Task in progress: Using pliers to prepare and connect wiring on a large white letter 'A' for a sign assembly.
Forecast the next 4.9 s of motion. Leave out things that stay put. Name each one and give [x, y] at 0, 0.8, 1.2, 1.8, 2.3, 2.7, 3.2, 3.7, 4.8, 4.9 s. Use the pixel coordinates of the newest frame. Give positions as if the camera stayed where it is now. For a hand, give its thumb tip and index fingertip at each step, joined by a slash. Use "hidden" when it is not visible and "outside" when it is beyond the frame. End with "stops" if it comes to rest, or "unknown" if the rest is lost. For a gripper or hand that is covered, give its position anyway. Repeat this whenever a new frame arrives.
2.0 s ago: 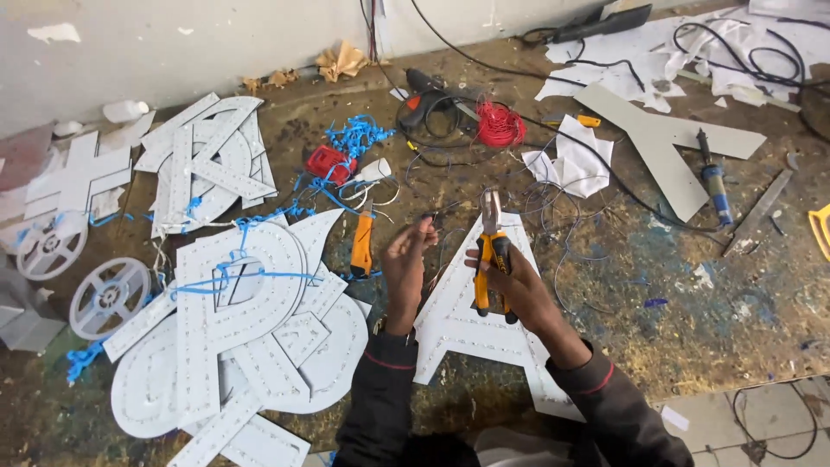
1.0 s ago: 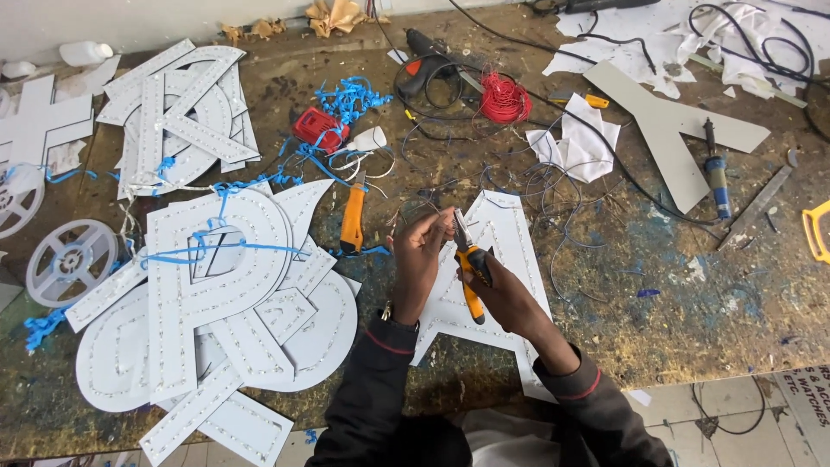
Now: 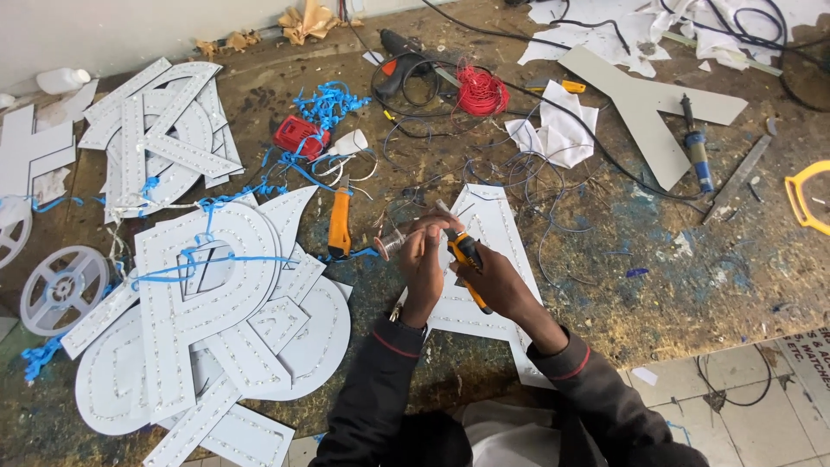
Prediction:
orange and black pliers: [460, 241] [579, 144] [555, 194] [464, 243] [456, 253] [461, 247] [475, 240] [517, 162] [624, 147] [622, 146]
thin dark wire piece: [438, 226] [589, 343] [414, 198] [418, 211] [419, 218] [421, 219] [439, 222] [455, 242] hidden hidden
left hand: [429, 229]/[448, 226] [571, 283]/[597, 265] [387, 199]/[397, 190] [401, 216]/[397, 205] [408, 226]/[404, 233] [414, 228]/[413, 214] [417, 229]/[430, 210] [462, 249]/[484, 226] [474, 205]/[475, 196] [473, 205]/[476, 197]
right hand: [455, 271]/[462, 268] [536, 192]/[554, 204] [541, 207]/[542, 221] [452, 250]/[461, 262] [446, 265]/[453, 279] [450, 259]/[461, 273] [467, 246]/[480, 244] [495, 174]/[514, 177] [631, 143]/[597, 147] [628, 143]/[594, 148]

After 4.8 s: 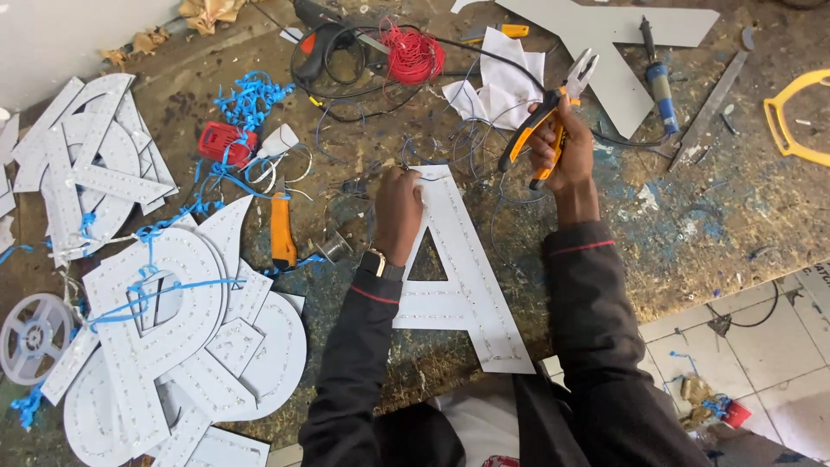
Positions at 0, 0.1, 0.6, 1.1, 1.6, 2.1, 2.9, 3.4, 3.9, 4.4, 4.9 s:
orange and black pliers: [560, 100] [558, 100] [565, 97] [557, 97] [504, 121] [423, 209] [431, 217] [439, 217] [460, 214] [464, 177] [404, 179]
thin blue wire piece: hidden hidden hidden [432, 139] [367, 158] [389, 215] [402, 226] [416, 217] [413, 244] [415, 176] [352, 200]
left hand: [417, 187]/[418, 176] [417, 187]/[419, 177] [370, 174]/[377, 175] [440, 159]/[437, 163] [359, 151]/[364, 135] [383, 208]/[396, 192] [390, 216]/[404, 206] [403, 238]/[425, 229] [423, 248]/[440, 225] [387, 184]/[401, 150] [331, 215]/[348, 185]
right hand: [567, 95]/[531, 105] [564, 95]/[528, 107] [571, 92]/[534, 103] [563, 93]/[528, 100] [492, 123]/[486, 143] [421, 232]/[427, 237] [426, 240]/[434, 241] [428, 238]/[445, 243] [424, 242]/[450, 229] [452, 191]/[456, 184] [383, 193]/[399, 179]

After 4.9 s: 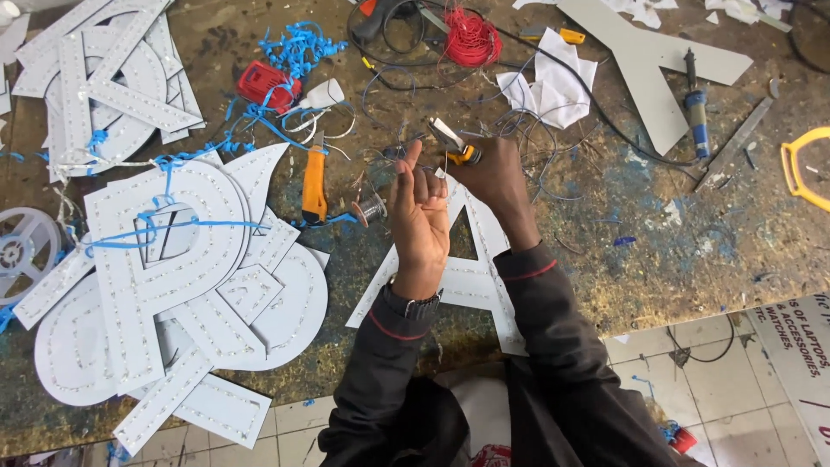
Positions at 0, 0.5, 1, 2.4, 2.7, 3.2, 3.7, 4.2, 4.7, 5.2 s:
orange and black pliers: [463, 152] [590, 124] [531, 166] [469, 201] [507, 182] [645, 78] [559, 142] [632, 136] [633, 134] [572, 146]
thin blue wire piece: [421, 158] [395, 183] [429, 178] [445, 216] [454, 196] [492, 224] [402, 157] hidden hidden hidden
thin dark wire piece: hidden hidden hidden hidden hidden hidden hidden hidden [503, 151] [471, 160]
left hand: [401, 168]/[417, 144] [390, 191]/[409, 185] [418, 193]/[433, 211] [443, 202]/[454, 185] [498, 193]/[519, 204] [529, 254]/[519, 289] [369, 161]/[381, 146] [450, 160]/[444, 150] [511, 183]/[505, 167] [476, 158]/[476, 161]
right hand: [441, 161]/[456, 152] [582, 113]/[580, 138] [517, 170]/[512, 183] [461, 218]/[475, 227] [474, 196]/[483, 197] [608, 79]/[616, 95] [544, 140]/[540, 161] [624, 131]/[606, 140] [630, 132]/[603, 136] [565, 146]/[549, 159]

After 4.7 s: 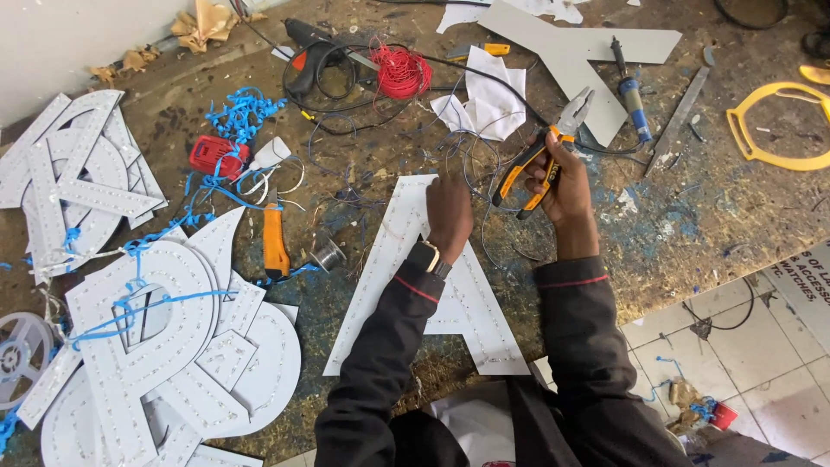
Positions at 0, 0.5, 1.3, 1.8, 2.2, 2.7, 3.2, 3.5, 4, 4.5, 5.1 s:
orange and black pliers: [556, 135] [501, 158] [420, 237] [421, 236] [423, 236] [434, 236] [548, 125] [449, 222] [410, 235] [419, 228] [436, 227]
thin dark wire piece: [449, 169] [406, 191] [395, 233] [395, 235] [397, 234] [396, 230] [324, 246] [330, 238] [373, 239] [385, 235] [409, 227]
left hand: [464, 198]/[455, 184] [409, 188]/[413, 190] [380, 235]/[389, 225] [381, 237]/[390, 227] [383, 237]/[393, 227] [361, 247]/[383, 258] [296, 260]/[302, 266] [296, 249]/[305, 242] [371, 254]/[381, 269] [384, 252]/[391, 266] [409, 261]/[430, 249]
right hand: [552, 134]/[530, 142] [493, 159]/[484, 173] [409, 252]/[409, 248] [414, 251]/[422, 254] [419, 253]/[428, 260] [427, 241]/[429, 237] [507, 130]/[521, 150] [432, 235]/[438, 247] [406, 249]/[412, 246] [416, 244]/[426, 241] [417, 260]/[440, 249]

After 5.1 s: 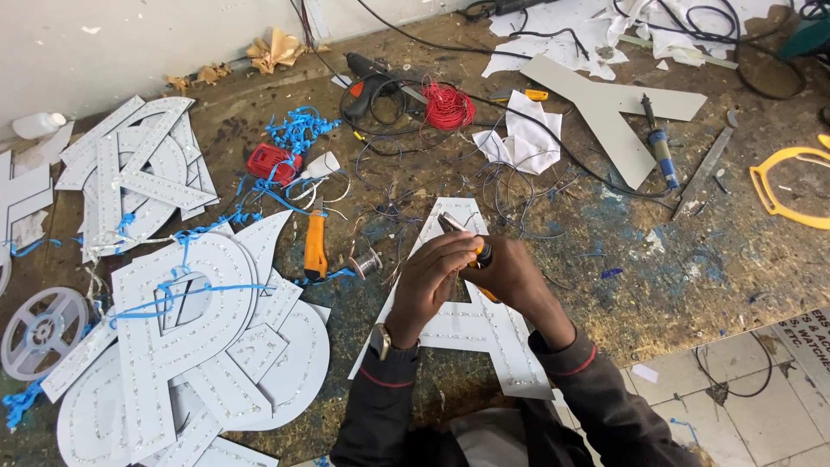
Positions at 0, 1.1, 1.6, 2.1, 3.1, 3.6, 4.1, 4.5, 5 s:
orange and black pliers: [476, 245] [476, 265] [464, 249] [471, 222] [581, 185] [609, 199] [583, 217] [476, 258] [474, 255]
thin dark wire piece: [456, 239] [428, 230] [427, 235] [437, 219] [390, 207] hidden hidden hidden hidden
thin blue wire piece: hidden hidden hidden hidden hidden hidden [463, 241] [443, 245] [431, 239]
left hand: [463, 265]/[482, 256] [364, 246]/[371, 245] [395, 244]/[405, 236] [423, 233]/[435, 235] [375, 193]/[383, 192] [516, 251]/[493, 250] [461, 231]/[468, 229] [409, 225]/[421, 226] [414, 237]/[426, 236]
right hand: [455, 274]/[477, 267] [464, 276]/[477, 290] [450, 254]/[471, 260] [453, 233]/[477, 231] [573, 181]/[582, 197] [603, 198]/[601, 218] [576, 219]/[562, 227] [463, 270]/[462, 274] [465, 269]/[464, 270]

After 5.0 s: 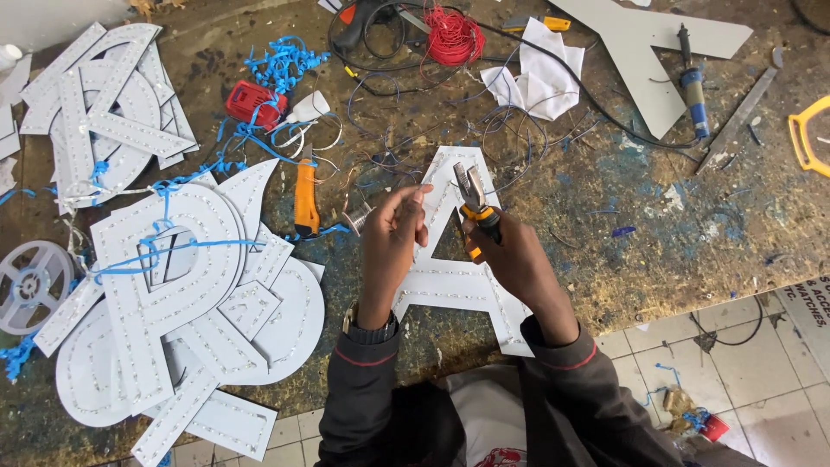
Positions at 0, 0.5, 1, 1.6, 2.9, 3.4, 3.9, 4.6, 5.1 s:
orange and black pliers: [480, 214] [484, 211] [487, 214] [483, 215] [466, 228] [444, 247] [449, 238] [455, 204] [582, 186]
thin blue wire piece: [433, 197] [448, 203] [436, 213] [416, 216] [412, 205] [395, 215] [402, 216] [398, 202] [378, 181]
left hand: [414, 195]/[427, 193] [433, 214]/[448, 216] [427, 212]/[439, 194] [418, 220]/[459, 224] [383, 205]/[385, 200] [370, 219]/[372, 221] [395, 222]/[396, 213] [397, 212]/[406, 203] [355, 190]/[363, 180]
right hand: [470, 230]/[469, 230] [476, 226]/[480, 230] [476, 226]/[487, 242] [465, 220]/[479, 223] [457, 240]/[459, 243] [432, 260]/[441, 273] [441, 250]/[453, 252] [442, 213]/[462, 201] [559, 183]/[571, 207]

